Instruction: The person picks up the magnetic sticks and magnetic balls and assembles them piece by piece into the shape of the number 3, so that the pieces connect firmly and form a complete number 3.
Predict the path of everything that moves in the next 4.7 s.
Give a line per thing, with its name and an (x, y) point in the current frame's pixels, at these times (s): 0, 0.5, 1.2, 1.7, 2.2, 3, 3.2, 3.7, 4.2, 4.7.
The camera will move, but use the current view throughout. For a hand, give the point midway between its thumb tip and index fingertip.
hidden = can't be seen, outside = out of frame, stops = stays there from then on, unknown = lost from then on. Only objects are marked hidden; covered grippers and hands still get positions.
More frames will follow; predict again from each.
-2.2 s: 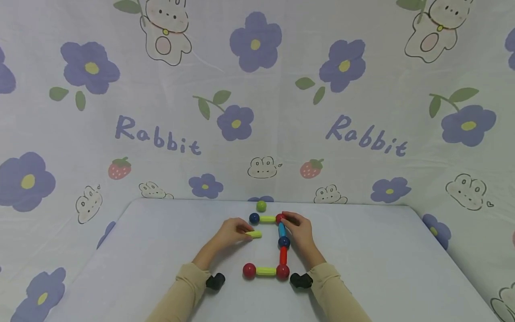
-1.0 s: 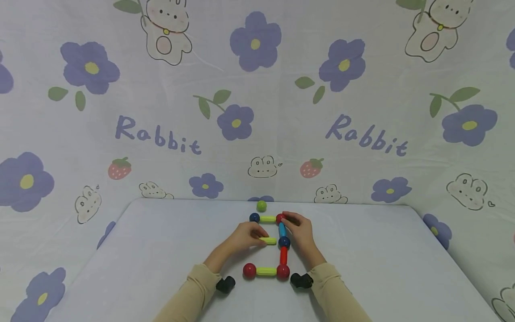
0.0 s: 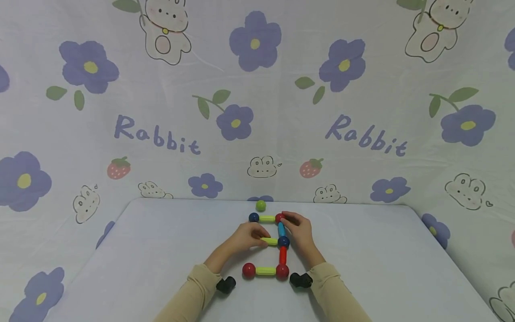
left hand: (272, 233) (273, 230) (266, 211) (260, 201) (260, 200) (262, 198) stops

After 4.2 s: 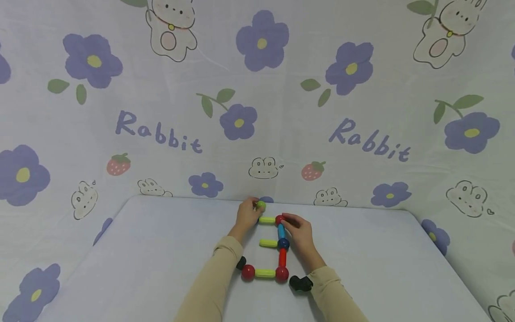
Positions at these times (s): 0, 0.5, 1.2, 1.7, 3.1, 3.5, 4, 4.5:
green magnetic ball: (261, 207) (262, 207) (255, 207) (244, 210) (249, 239) (254, 241) stops
left hand: (265, 201) (265, 202) (259, 201) (251, 204) (253, 231) (258, 233) (260, 233) (266, 237)

